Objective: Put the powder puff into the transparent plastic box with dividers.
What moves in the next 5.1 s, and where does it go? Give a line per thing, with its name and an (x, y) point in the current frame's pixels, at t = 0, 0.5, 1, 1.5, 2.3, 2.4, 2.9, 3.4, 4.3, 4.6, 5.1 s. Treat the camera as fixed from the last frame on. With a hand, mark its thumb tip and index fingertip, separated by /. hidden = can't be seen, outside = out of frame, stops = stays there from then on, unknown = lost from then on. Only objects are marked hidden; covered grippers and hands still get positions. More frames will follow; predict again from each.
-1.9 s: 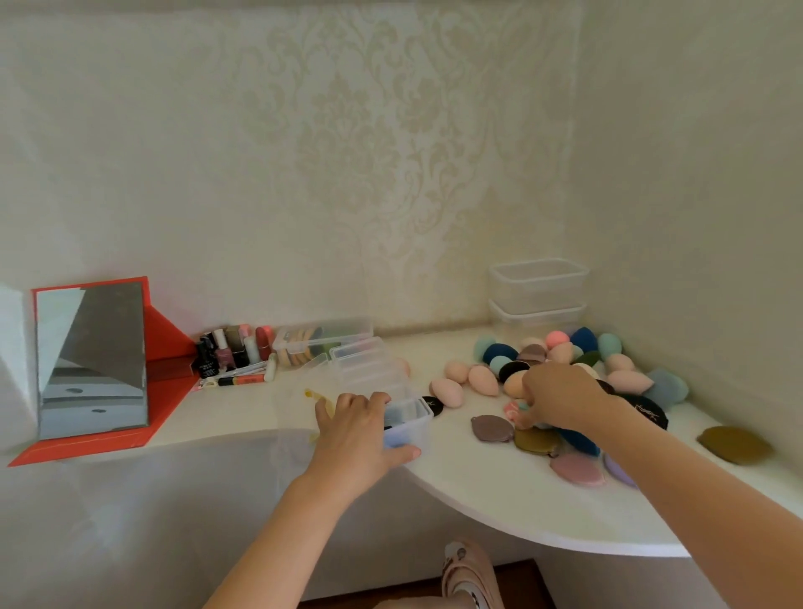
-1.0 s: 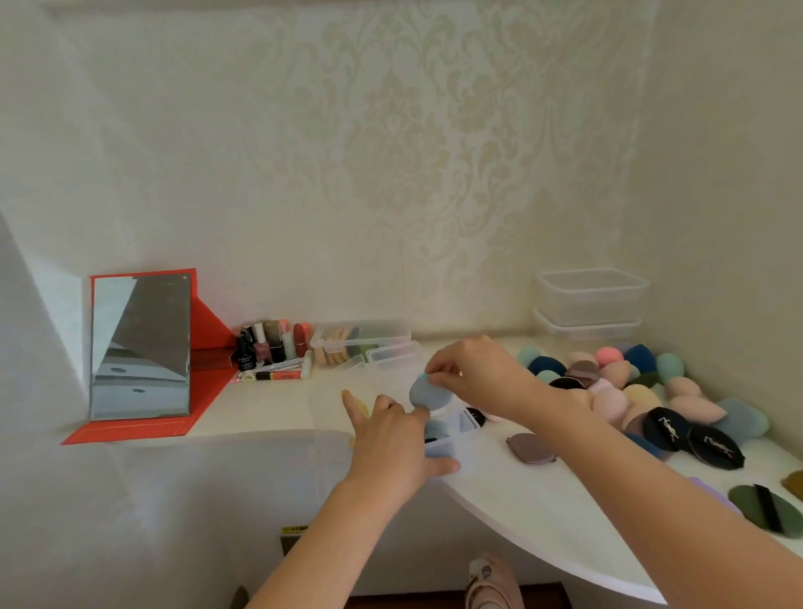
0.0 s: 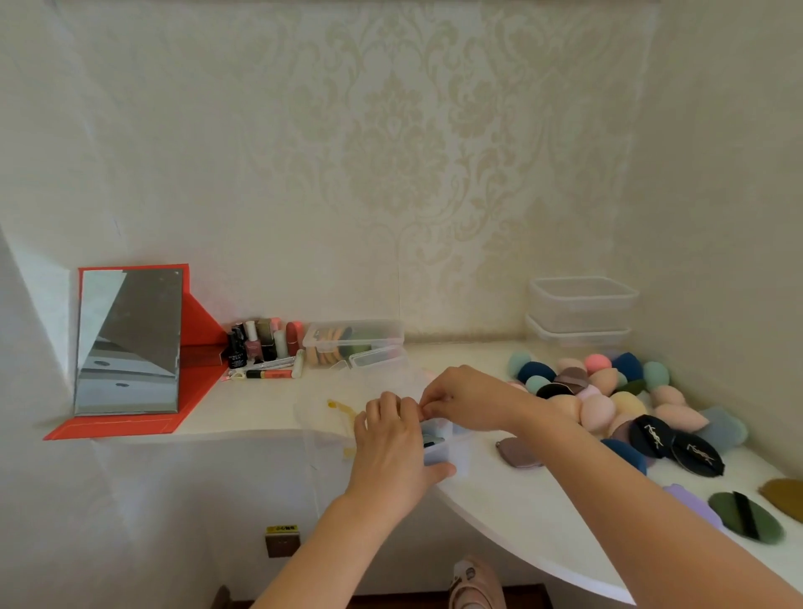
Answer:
light blue powder puff: (718, 429) (660, 413) (599, 397) (537, 379) (432, 426) (434, 427) hidden hidden hidden hidden hidden
mauve leaf-shaped powder puff: (572, 378) (572, 378) (572, 378) (572, 378) (572, 378) (572, 378) hidden hidden (497, 394) (518, 422) (510, 437)
mint green egg-shaped sponge: (537, 384) (537, 384) (537, 384) (537, 384) (537, 384) (537, 384) (537, 384) (528, 386) (475, 376) stops
left hand: (458, 455)/(415, 411) (461, 455)/(432, 408) (464, 455)/(434, 404) (467, 452)/(440, 402) (461, 451)/(411, 373) (461, 450)/(419, 382) (461, 449)/(432, 402) (456, 449)/(432, 404) (449, 443)/(419, 400) (457, 440)/(431, 400) (451, 443)/(428, 403)
right hand: (424, 405)/(418, 416) (631, 372)/(632, 380) (723, 427)/(734, 417) (544, 376)/(539, 373) (427, 405)/(418, 414) (423, 405)/(422, 417) (554, 372)/(564, 359) (536, 408)/(525, 370) (505, 424)/(501, 409) (551, 412)/(530, 422) (605, 371)/(609, 381)

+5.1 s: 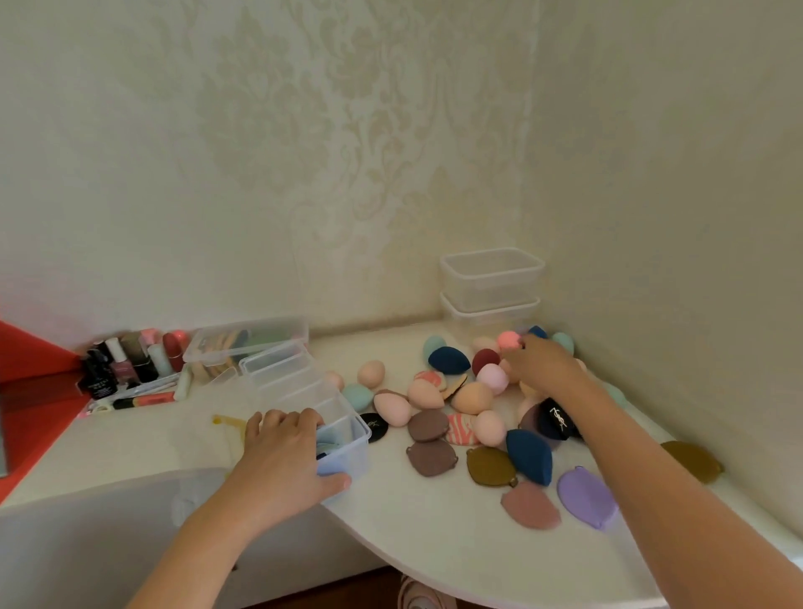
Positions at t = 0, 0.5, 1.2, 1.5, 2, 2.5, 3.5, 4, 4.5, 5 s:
dark green round powder puff: hidden hidden (457, 315) (327, 384) (305, 414) (310, 436) hidden hidden hidden hidden
olive leaf-shaped powder puff: (491, 466) (491, 466) (491, 466) (491, 466) hidden hidden (476, 458) (404, 357) (304, 404) (315, 422)
left hand: (352, 462)/(326, 417) (354, 466)/(329, 420) (357, 470)/(334, 421) (355, 463)/(329, 415) (347, 464)/(311, 423) (348, 469)/(322, 412) (349, 468)/(329, 407) (352, 463)/(324, 411) (344, 480)/(325, 423) (346, 454)/(317, 393)
right hand: (512, 352)/(517, 360) (485, 368)/(485, 359) (467, 309)/(461, 298) (324, 375)/(319, 371) (309, 407)/(301, 404) (324, 405)/(330, 422) (476, 473)/(483, 470) (404, 353)/(400, 363) (309, 391)/(294, 395) (313, 391)/(302, 393)

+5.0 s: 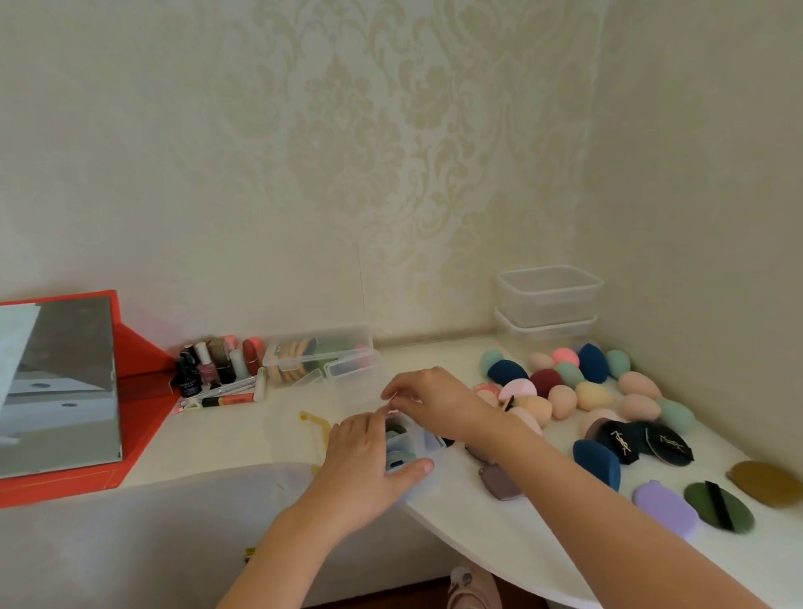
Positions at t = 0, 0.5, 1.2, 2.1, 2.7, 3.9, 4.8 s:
olive leaf-shaped powder puff: (765, 482) (765, 482) hidden (385, 374) (389, 420) hidden hidden
green powder puff with black strap: (719, 506) (719, 506) (719, 506) (719, 506) (719, 506) hidden (511, 387)
left hand: (430, 456)/(397, 398) (421, 489)/(393, 417) (426, 488)/(395, 410) (423, 486)/(396, 418) (423, 482)/(394, 402) (424, 488)/(400, 403) (424, 490)/(401, 407)
right hand: (394, 396)/(381, 398) (616, 409)/(614, 405) (755, 470)/(722, 437) (409, 378)/(388, 377) (397, 400)/(386, 408) (688, 495)/(685, 490) (517, 368)/(507, 359)

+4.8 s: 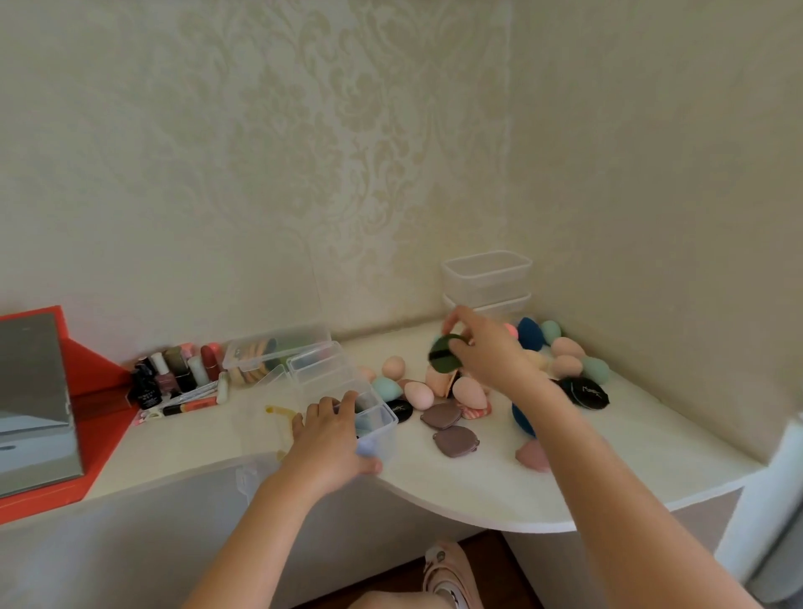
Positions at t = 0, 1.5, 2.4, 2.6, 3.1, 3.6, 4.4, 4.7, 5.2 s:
transparent plastic box with dividers: (341, 396) (345, 399) (341, 392) (341, 391) (342, 392) (346, 397) (349, 400) (344, 397) (326, 410)
green powder puff with black strap: (445, 353) (353, 400) hidden hidden hidden hidden hidden hidden hidden
dark teal powder puff: (567, 389) (567, 389) (565, 382) (560, 375) (518, 326) (351, 360) (349, 396) (340, 392) (326, 401)
left hand: (383, 457)/(357, 388) (390, 441)/(357, 387) (391, 436)/(361, 393) (391, 436)/(361, 391) (391, 435)/(360, 389) (391, 435)/(360, 386) (389, 438)/(358, 386) (384, 439)/(357, 387) (372, 456)/(346, 402)
right hand: (454, 339)/(445, 332) (356, 384)/(348, 396) (564, 394)/(569, 389) (566, 371)/(569, 381) (533, 313)/(524, 322) (361, 356)/(350, 350) (353, 377)/(348, 375) (339, 384)/(342, 385) (329, 391)/(319, 391)

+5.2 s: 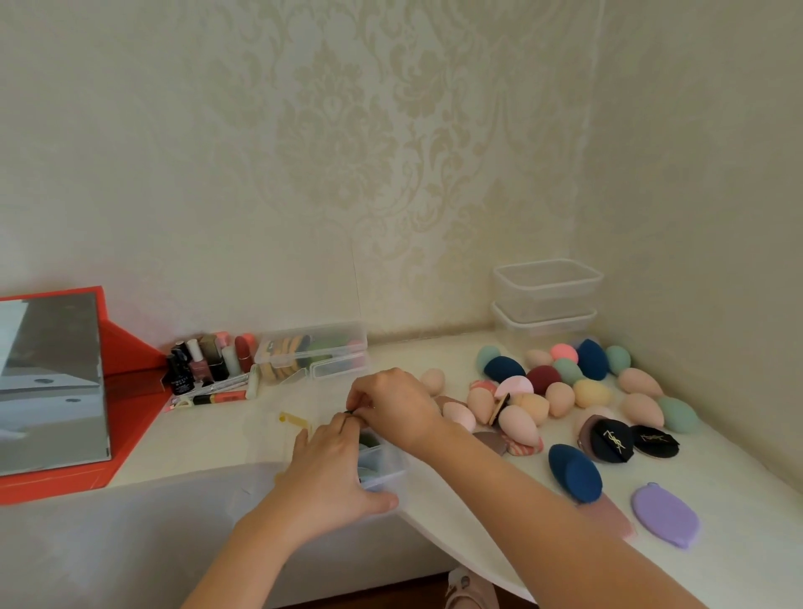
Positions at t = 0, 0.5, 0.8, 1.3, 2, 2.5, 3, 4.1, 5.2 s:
transparent plastic box with dividers: (355, 427) (358, 439) (362, 441) (366, 443) (405, 495) (422, 471) stops
black and beige round powder puff: (436, 434) (436, 434) (436, 434) (430, 431) (392, 421) (403, 424) (405, 435) (392, 433) (396, 429)
left hand: (402, 490)/(378, 420) (401, 507)/(379, 425) (407, 495)/(371, 402) (413, 503)/(380, 419) (449, 485)/(415, 428) (411, 420)/(405, 423) (412, 436)/(411, 430) (390, 429)/(404, 424) (385, 442)/(396, 442)
right hand: (360, 406)/(350, 403) (372, 409)/(368, 403) (473, 415)/(466, 416) (435, 437)/(435, 413) (386, 407)/(388, 405) (397, 415)/(404, 429) (400, 440)/(398, 437) (407, 414)/(402, 410) (404, 433)/(400, 431)

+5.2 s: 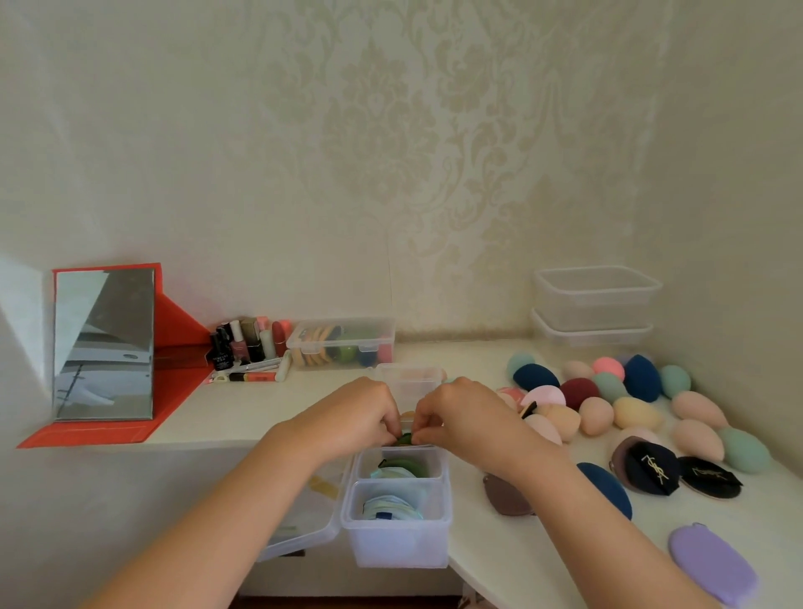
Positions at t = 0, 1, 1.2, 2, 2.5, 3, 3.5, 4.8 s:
black and beige round powder puff: (406, 422) (420, 433) (420, 433) hidden hidden hidden hidden hidden
beige powder puff with black strap: (528, 409) (528, 409) (525, 416) (426, 366) (423, 378) (429, 378) (425, 381) hidden
left hand: (394, 433)/(406, 436) (416, 409)/(422, 391) (417, 397)/(419, 393) (413, 388)/(412, 390) (413, 387)/(408, 413) (414, 389)/(405, 402) (424, 393)/(418, 420) (429, 409)/(443, 413)
right hand: (411, 426)/(410, 424) (539, 358)/(560, 381) (502, 389)/(547, 396) (438, 364)/(429, 355) (439, 372)/(432, 364) (447, 371)/(440, 365) (441, 371)/(431, 362) (581, 419)/(583, 396)

